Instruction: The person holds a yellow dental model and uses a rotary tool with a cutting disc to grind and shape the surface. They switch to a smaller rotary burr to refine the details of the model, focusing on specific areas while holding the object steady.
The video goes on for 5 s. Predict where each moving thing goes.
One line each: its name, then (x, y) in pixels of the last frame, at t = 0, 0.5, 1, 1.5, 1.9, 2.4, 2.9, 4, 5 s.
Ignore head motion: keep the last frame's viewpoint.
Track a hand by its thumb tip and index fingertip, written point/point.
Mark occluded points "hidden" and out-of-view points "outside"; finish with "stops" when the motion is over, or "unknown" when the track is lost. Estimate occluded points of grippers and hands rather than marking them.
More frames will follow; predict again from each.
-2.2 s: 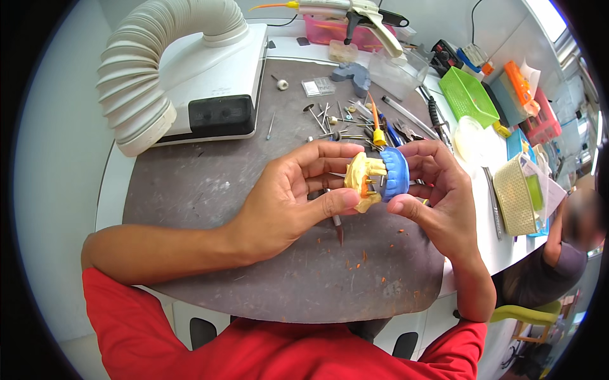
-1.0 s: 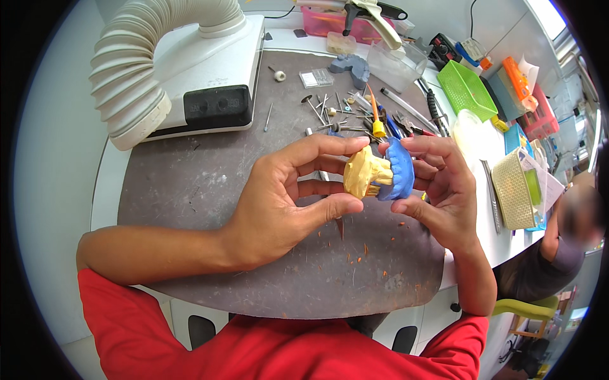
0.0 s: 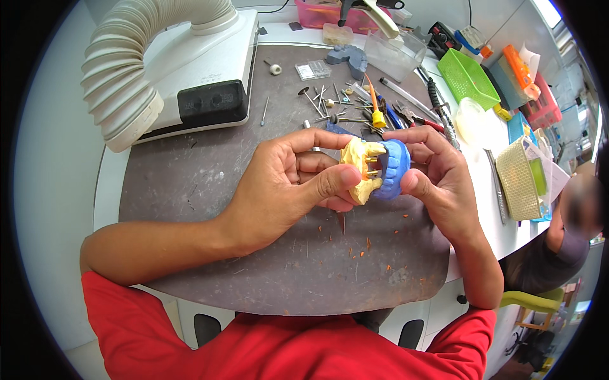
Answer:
yellow dental model: (362, 168) (361, 157) (364, 162) (364, 165) (365, 174) (365, 172) (365, 173) (352, 180) (349, 157)
blue dental model: (393, 169) (397, 155) (399, 159) (400, 161) (402, 167) (400, 163) (399, 166) (371, 156) (378, 151)
left hand: (357, 169)/(354, 145) (358, 191)/(359, 128) (357, 202)/(362, 131) (358, 206)/(360, 136) (359, 216)/(360, 145) (357, 213)/(362, 143) (357, 215)/(362, 146) (361, 208)/(354, 128) (347, 169)/(339, 130)
right hand: (397, 176)/(390, 137) (395, 189)/(400, 121) (395, 200)/(403, 125) (393, 205)/(403, 128) (396, 209)/(403, 130) (396, 202)/(400, 128) (393, 209)/(399, 130) (369, 203)/(381, 137) (389, 169)/(384, 131)

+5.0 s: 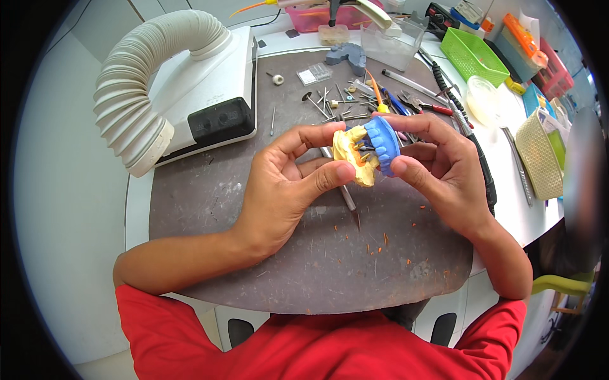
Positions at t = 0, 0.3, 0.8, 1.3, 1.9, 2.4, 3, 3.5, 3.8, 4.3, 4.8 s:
yellow dental model: (354, 156) (356, 155) (356, 152) (355, 152) (358, 152) (365, 165) (365, 165) (358, 158) (354, 153) (368, 161) (374, 163)
blue dental model: (383, 145) (385, 145) (386, 144) (386, 144) (389, 144) (400, 151) (400, 152) (389, 147) (383, 141) (388, 141) (388, 138)
left hand: (351, 168)/(343, 130) (355, 172)/(346, 122) (358, 182)/(347, 117) (358, 180)/(347, 117) (358, 187)/(354, 117) (356, 204)/(366, 129) (355, 207)/(365, 129) (359, 194)/(355, 122) (365, 181)/(349, 128) (369, 178)/(357, 142) (380, 185)/(363, 146)
right hand: (396, 163)/(387, 124) (398, 166)/(391, 123) (397, 173)/(400, 129) (399, 173)/(400, 127) (402, 178)/(404, 127) (402, 194)/(419, 138) (401, 195)/(413, 128) (396, 186)/(396, 122) (392, 165)/(385, 115) (408, 154)/(389, 114) (411, 152)/(388, 115)

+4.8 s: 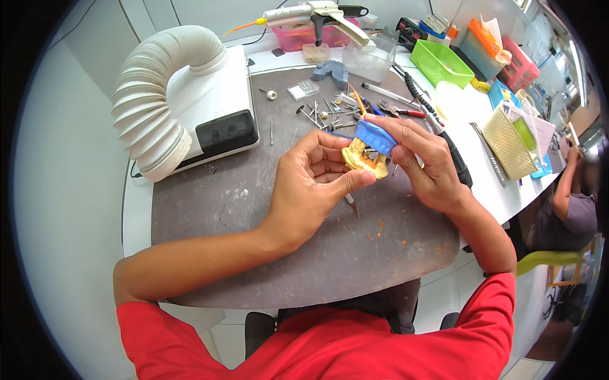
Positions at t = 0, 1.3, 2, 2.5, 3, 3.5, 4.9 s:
yellow dental model: (364, 160) (355, 158) (345, 147) (343, 145) (345, 147) (359, 166) hidden
blue dental model: (376, 137) (386, 127) (397, 203) stops
rotary handpiece with cutting disc: (457, 159) (457, 159) (453, 154) (446, 98) (513, 82) (445, 145) (411, 165)
left hand: (372, 176)/(354, 147) (363, 170)/(339, 144) (349, 163)/(329, 131) (348, 168)/(330, 120) (350, 168)/(335, 123) (368, 183)/(363, 154) unknown
right hand: (393, 148)/(373, 120) (408, 141)/(385, 110) (438, 129)/(441, 114) (443, 98)/(441, 87) (504, 83)/(499, 67) (400, 194)/(439, 145) (379, 210)/(421, 168)

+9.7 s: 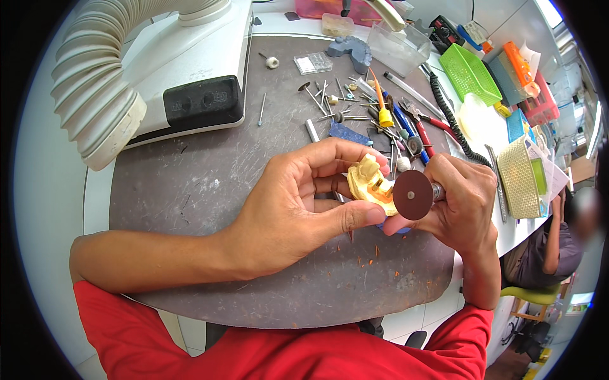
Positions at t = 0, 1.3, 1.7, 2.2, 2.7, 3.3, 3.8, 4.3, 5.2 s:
yellow dental model: (371, 186) (368, 189) (368, 189) (368, 189) (373, 181) (371, 178) (366, 188) (373, 171) (383, 183)
rotary handpiece with cutting disc: (434, 193) (434, 192) (433, 192) (434, 192) (442, 190) (437, 192) (441, 192) (450, 186) (443, 194)
left hand: (378, 220)/(380, 162) (375, 228)/(374, 177) (375, 223)/(374, 175) (377, 223)/(375, 176) (374, 215)/(381, 158) (368, 207)/(381, 144) (375, 226)/(357, 168) (366, 195)/(368, 136) (376, 202)/(385, 154)
right hand: (382, 231)/(435, 190) (383, 214)/(435, 191) (382, 214)/(437, 192) (383, 216)/(438, 192) (384, 213)/(441, 188) (387, 207)/(439, 192) (382, 213)/(438, 191) (389, 204)/(441, 185) (384, 225)/(437, 190)

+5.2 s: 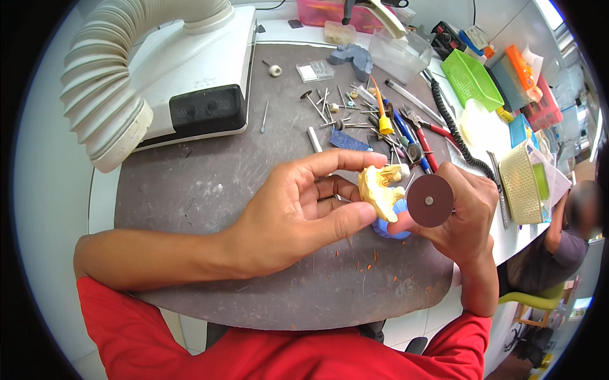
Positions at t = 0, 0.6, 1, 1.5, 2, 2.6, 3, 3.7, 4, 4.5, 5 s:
yellow dental model: (381, 190) (366, 204) (361, 213) (366, 214) stops
rotary handpiece with cutting disc: (442, 200) (450, 183) (434, 179) (420, 191) (421, 193) (421, 193) (422, 193) (422, 194) (421, 195) (423, 193) (426, 192)
left hand: (373, 208)/(384, 161) (340, 168)/(385, 179) (339, 173)/(389, 193) (338, 177)/(386, 195) (340, 176)/(383, 193) (341, 177)/(383, 193) (343, 177)/(384, 192) (345, 177)/(385, 195) (343, 178)/(384, 194) (343, 178)/(384, 193) (339, 170)/(385, 197)
right hand: (383, 230)/(435, 197) (416, 193)/(437, 174) (399, 220)/(430, 182) (375, 247)/(426, 203) (378, 247)/(424, 202) (380, 247)/(419, 198) unknown

